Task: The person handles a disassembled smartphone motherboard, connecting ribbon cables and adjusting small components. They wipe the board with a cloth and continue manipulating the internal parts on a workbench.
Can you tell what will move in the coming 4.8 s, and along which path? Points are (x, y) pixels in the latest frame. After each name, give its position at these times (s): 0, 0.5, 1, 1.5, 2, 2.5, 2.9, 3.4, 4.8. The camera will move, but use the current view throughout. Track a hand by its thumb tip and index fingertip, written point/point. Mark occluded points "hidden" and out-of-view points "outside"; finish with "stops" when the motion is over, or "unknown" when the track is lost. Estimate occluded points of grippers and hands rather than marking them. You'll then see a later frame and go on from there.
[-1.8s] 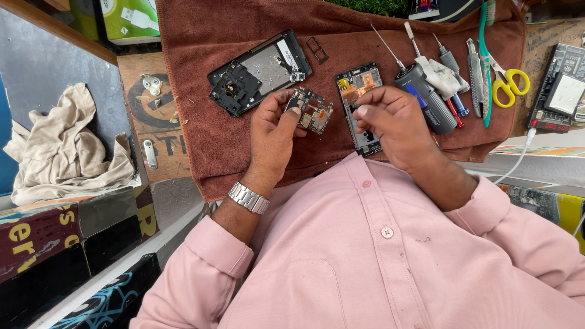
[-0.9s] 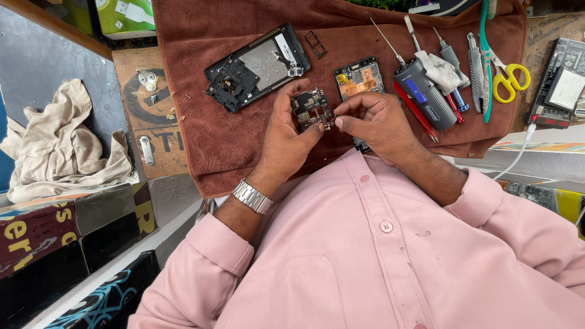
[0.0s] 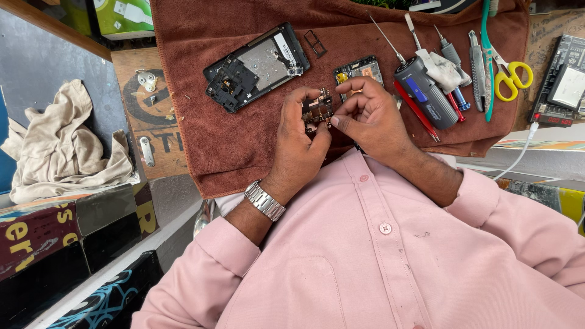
right hand: (335, 119)/(339, 89) (334, 119)/(336, 96) (334, 125)/(331, 111) (336, 124)/(335, 118) (336, 124)/(335, 120) stops

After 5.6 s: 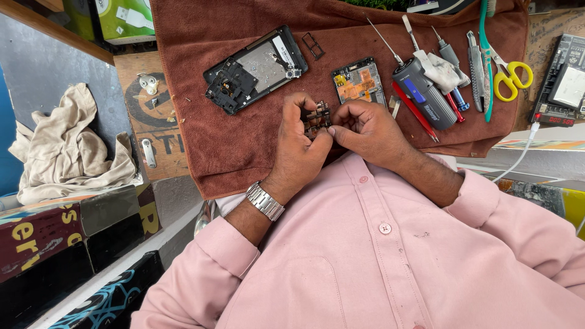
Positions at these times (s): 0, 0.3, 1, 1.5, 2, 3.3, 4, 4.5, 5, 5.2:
smartphone motherboard: (316, 120) (316, 116) (317, 117) (317, 118) (313, 121) (333, 137) (358, 157) (358, 161) (349, 163) (336, 153)
left hand: (322, 132)/(313, 106) (324, 129)/(313, 100) (327, 130)/(313, 101) (326, 131)/(313, 103) (320, 132)/(309, 104) (341, 141)/(325, 114) (361, 161)/(345, 154) (364, 163)/(344, 155) (361, 164)/(338, 151) (352, 157)/(325, 142)
right hand: (332, 132)/(334, 128) (334, 128)/(335, 122) (336, 125)/(337, 120) (336, 126)/(336, 120) (331, 133)/(332, 128) (359, 137)/(364, 125) (367, 155)/(379, 146) (369, 157)/(379, 145) (366, 161)/(373, 149) (364, 163)/(369, 139)

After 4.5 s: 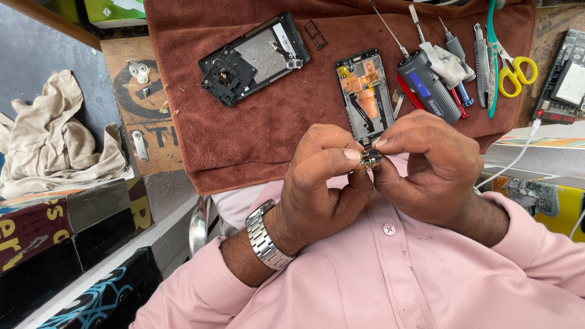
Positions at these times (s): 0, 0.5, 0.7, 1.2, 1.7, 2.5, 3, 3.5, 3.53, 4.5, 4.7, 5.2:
smartphone motherboard: (363, 161) (354, 162) (339, 151) (312, 112) (314, 117) (317, 120) (317, 119) (317, 115) (318, 114) (335, 118) stops
small square camera module: (294, 63) (294, 63) (294, 63) (294, 63) (290, 66) (293, 64) (315, 74) (353, 98) (354, 98) (342, 114) (338, 118) (338, 120)
left hand: (369, 162)/(351, 156) (366, 164)/(343, 151) (357, 156)/(329, 140) (320, 122)/(305, 90) (315, 118)/(311, 94) (315, 120)/(310, 99) (316, 118)/(316, 97) (316, 100)/(316, 92) (315, 100)/(315, 92) (324, 118)/(328, 97) (326, 117)/(324, 100) (325, 119)/(324, 106)
right hand: (373, 156)/(385, 143) (371, 160)/(379, 148) (368, 161)/(374, 136) (351, 84)/(353, 75) (301, 81)/(299, 57) (303, 77)/(298, 56) (320, 74)/(323, 60) (361, 101)/(353, 87) (362, 100)/(353, 87) (340, 129)/(343, 105) (339, 131)/(339, 108) (338, 136)/(337, 111)

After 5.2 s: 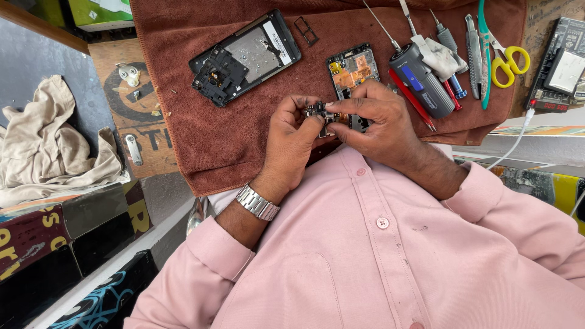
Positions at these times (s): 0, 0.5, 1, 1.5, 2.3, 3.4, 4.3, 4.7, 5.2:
smartphone motherboard: (327, 119) (332, 119) (336, 119) (335, 121) (332, 118) (335, 113) (334, 108) stops
left hand: (319, 116)/(317, 103) (326, 116)/(323, 105) (329, 121)/(327, 108) (328, 120)/(329, 113) (326, 118)/(328, 112) stops
right hand: (332, 132)/(330, 108) (339, 120)/(336, 87) (342, 121)/(341, 91) (340, 122)/(340, 93) (340, 125)/(334, 102) (340, 119)/(336, 99) (347, 109)/(339, 100) stops

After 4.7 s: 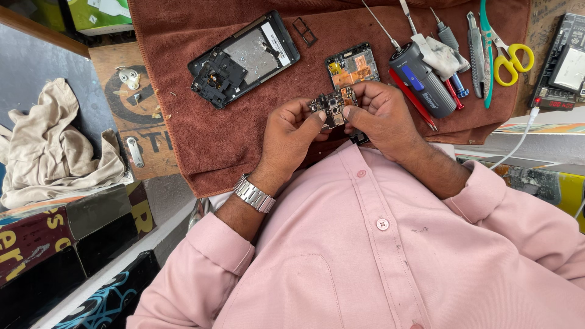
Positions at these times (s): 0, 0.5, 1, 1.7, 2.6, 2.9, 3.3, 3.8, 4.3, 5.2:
smartphone motherboard: (333, 107) (332, 109) (331, 116) (309, 116) (316, 117) stops
small square camera module: (334, 107) (332, 109) (333, 113) (312, 112) hidden hidden hidden hidden hidden hidden
short black ribbon cable: (271, 51) (271, 51) (271, 51) (271, 51) (271, 51) (271, 51) (271, 51) (272, 55) (296, 66) (346, 89)
left hand: (323, 115)/(325, 113) (323, 115)/(324, 110) (323, 121)/(322, 113) (203, 85)/(179, 70) (253, 59)/(249, 43) (260, 52)/(257, 41) (261, 50)/(257, 40) (263, 54)/(263, 42) (273, 55)/(272, 54) (333, 88)/(334, 76)
right hand: (346, 109)/(340, 100) (345, 112)/(340, 102) (344, 109)/(339, 97) (334, 123)/(326, 96) (341, 115)/(338, 97) (350, 113)/(349, 95) (350, 117)/(349, 100) (348, 118)/(345, 101) (349, 116)/(347, 100) (359, 95)/(357, 106)

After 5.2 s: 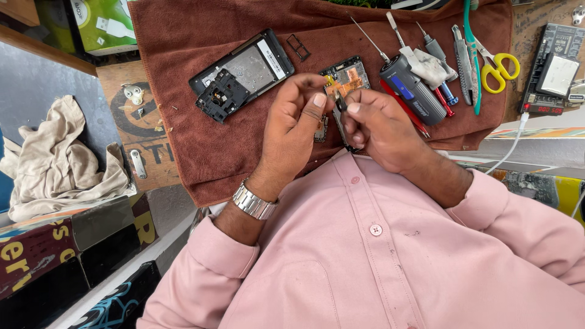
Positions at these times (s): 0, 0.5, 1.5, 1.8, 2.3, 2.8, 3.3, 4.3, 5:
short black ribbon cable: (339, 100) (343, 99) (342, 105) (346, 104) (322, 91) (328, 96) (342, 112) (346, 124) (327, 114)
small white wiping cloth: (427, 67) (427, 67) (427, 67) (427, 67) (429, 63) (435, 76) (345, 99) (353, 129) (354, 114)
left hand: (326, 100)/(328, 89) (343, 118)/(337, 99) (330, 112)/(330, 111) (336, 117)/(334, 102) (315, 101)/(312, 92) (322, 106)/(319, 98) (341, 121)/(338, 113) (346, 127)/(347, 132) (326, 119)/(322, 132)
right hand: (352, 105)/(351, 116) (352, 105)/(351, 115) (365, 98)/(359, 104) (365, 99)/(363, 103) (430, 79)/(431, 63) (460, 65)/(453, 73) (357, 111)/(360, 102) (354, 113)/(358, 122) (369, 94)/(376, 94)

